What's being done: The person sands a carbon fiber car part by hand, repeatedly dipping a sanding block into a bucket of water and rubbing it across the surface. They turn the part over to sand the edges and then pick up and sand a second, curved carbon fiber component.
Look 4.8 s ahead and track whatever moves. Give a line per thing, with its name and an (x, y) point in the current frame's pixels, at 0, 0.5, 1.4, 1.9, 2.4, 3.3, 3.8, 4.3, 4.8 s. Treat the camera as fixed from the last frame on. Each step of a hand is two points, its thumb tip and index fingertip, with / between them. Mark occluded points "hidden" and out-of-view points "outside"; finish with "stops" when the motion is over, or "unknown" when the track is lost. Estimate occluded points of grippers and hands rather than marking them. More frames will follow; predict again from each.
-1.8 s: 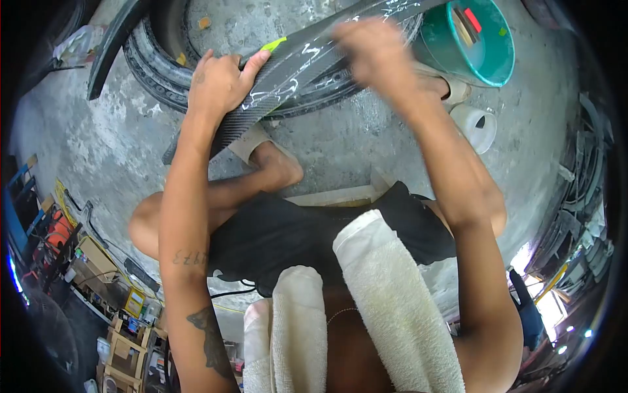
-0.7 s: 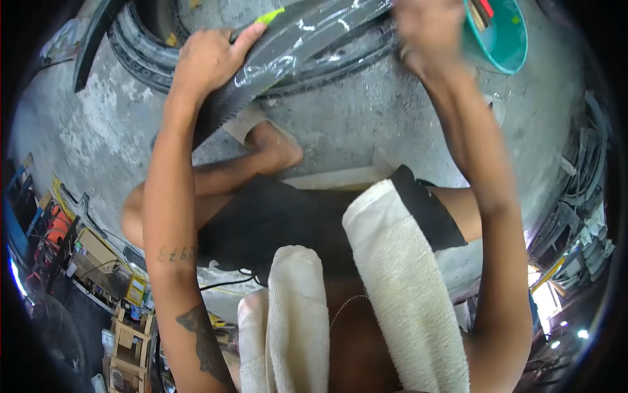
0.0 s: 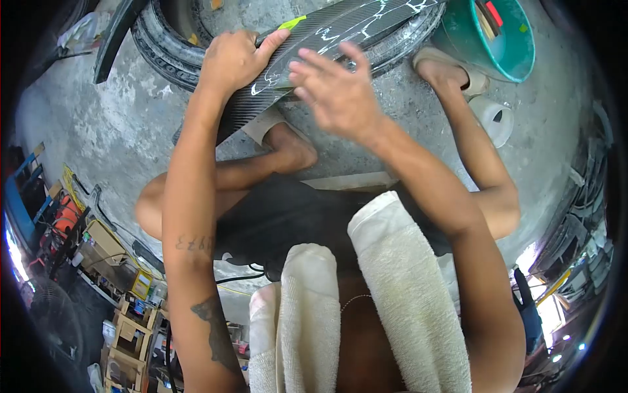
long glossy carbon fiber trim panel: (316, 39) (298, 52) (288, 67) (278, 67) (283, 63) (283, 59) (300, 50) (316, 38) (317, 39)
small gray sanding block: (294, 77) (325, 60) hidden hidden (307, 72) (314, 62) (318, 56) hidden hidden
right hand: (317, 78)/(309, 71) (339, 65)/(333, 62) (314, 87)/(307, 82) (300, 89)/(293, 84) (312, 84)/(307, 78) (310, 86)/(302, 79) (344, 59)/(331, 49) (409, 23)/(405, 16) (402, 17)/(396, 8)

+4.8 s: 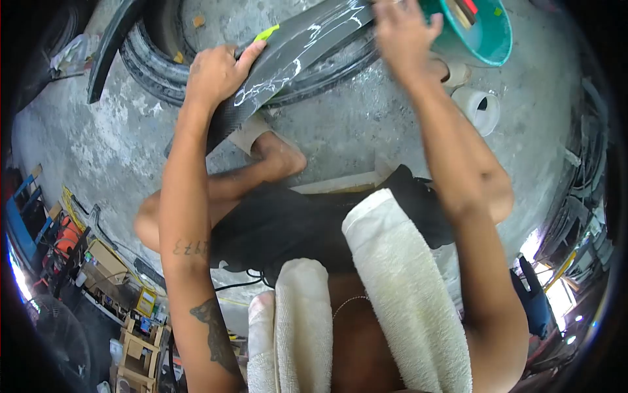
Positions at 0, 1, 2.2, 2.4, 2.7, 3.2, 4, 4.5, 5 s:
long glossy carbon fiber trim panel: (292, 47) (299, 48) (296, 51) (295, 47) (291, 47) (293, 47) (308, 39) (305, 24) (286, 27)
left hand: (263, 43)/(234, 61) (265, 46)/(233, 62) (266, 46)/(233, 61) (265, 42)/(232, 58) (264, 42)/(233, 61) (264, 43)/(233, 59) (265, 44)/(236, 62) (211, 67)/(195, 69) (189, 64)/(176, 50)
right hand: (371, 16)/(365, 8) (363, 35)/(355, 28) (342, 42)/(335, 30) (344, 32)/(340, 18) (375, 12)/(370, 1) (412, 6)/outside (350, 29)/(345, 15) (486, 7)/(484, 6) (451, 25)/(448, 24)

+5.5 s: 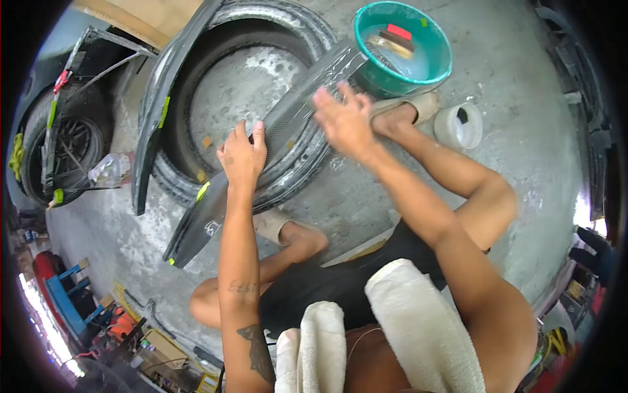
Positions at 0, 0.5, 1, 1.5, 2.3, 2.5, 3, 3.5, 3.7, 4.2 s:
long glossy carbon fiber trim panel: (275, 136) (277, 130) (276, 144) stops
small gray sanding block: hidden hidden (335, 100) hidden hidden hidden (321, 108) (340, 77) (306, 125) (344, 81)
left hand: (261, 124)/(242, 121) (262, 121)/(252, 124) (255, 138)/(248, 146) (257, 140)/(247, 149) stops
right hand: (324, 111)/(321, 97) (338, 78)/(342, 65) (340, 114)/(334, 98) (324, 119)/(325, 100) (336, 103)/(338, 87) (341, 94)/(338, 80) (332, 115)/(331, 98) (340, 103)/(337, 86) (324, 129)/(316, 118) (347, 101)/(341, 92)

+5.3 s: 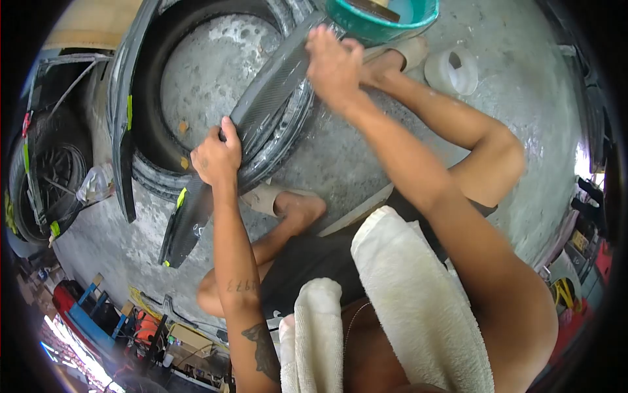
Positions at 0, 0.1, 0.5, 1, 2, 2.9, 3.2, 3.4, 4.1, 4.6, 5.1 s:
long glossy carbon fiber trim panel: (251, 118) (251, 117) (252, 116) (251, 117) (237, 138) (237, 138) (237, 138) (237, 138) (237, 138) (252, 121) (258, 117)
small gray sanding block: (293, 66) (291, 69) hidden hidden (308, 56) (309, 56) (309, 58) (308, 58) (308, 58) hidden hidden
left hand: (227, 119)/(218, 131) (226, 118)/(218, 130) (226, 119)/(217, 130) (226, 119)/(218, 130) (457, 277)/(477, 217) (450, 255)/(464, 200) (450, 263)/(467, 205) (447, 260)/(462, 204) (381, 177)/(363, 135) (223, 100)/(208, 107) (226, 100)/(223, 112)
right hand: (316, 60)/(306, 41) (310, 73)/(298, 55) (313, 57)/(307, 42) (318, 59)/(313, 37) (315, 67)/(312, 51) (315, 68)/(313, 53) (315, 68)/(313, 53) (315, 68)/(313, 52) (315, 68)/(313, 53) (310, 55)/(306, 38) (291, 83)/(283, 69)

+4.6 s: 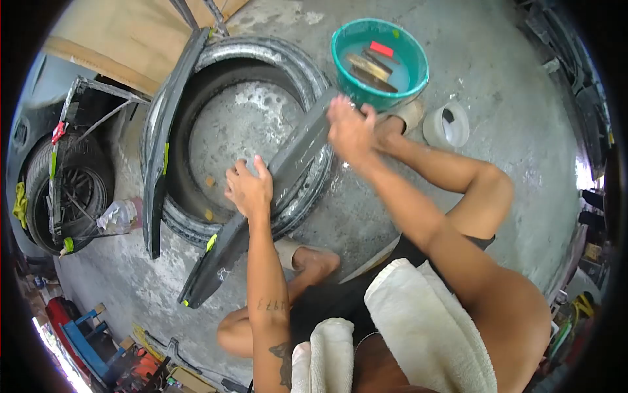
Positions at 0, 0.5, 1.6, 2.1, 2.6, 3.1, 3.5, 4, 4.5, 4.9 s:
small gray sanding block: hidden hidden hidden (328, 122) (338, 105) (338, 100) (375, 78) (341, 132) (342, 108) (347, 113)
left hand: (256, 161)/(241, 166) (259, 161)/(254, 172) stops
right hand: (327, 127)/(324, 112) (312, 150)/(307, 138) (334, 125)/(328, 110) (336, 125)/(333, 112) (344, 117)/(341, 105) (349, 104)/(341, 91) (368, 83)/(368, 81) (339, 131)/(334, 117) (349, 114)/(342, 104) (350, 107)/(343, 101)

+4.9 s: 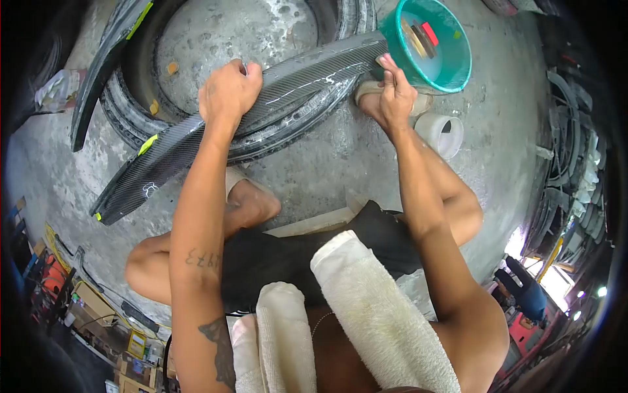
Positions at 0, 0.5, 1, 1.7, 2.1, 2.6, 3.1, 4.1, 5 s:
small gray sanding block: (380, 67) (391, 53) (376, 54) (341, 72) (369, 51) (338, 75) (350, 69) (352, 70) (360, 64)
right hand: (386, 64)/(384, 54) (396, 56)/(395, 46) (370, 66)/(377, 53) (351, 75)/(358, 58) (366, 62)/(371, 51) (349, 81)/(352, 70) (348, 81)/(356, 65) (360, 82)/(363, 63) (364, 77)/(365, 58)

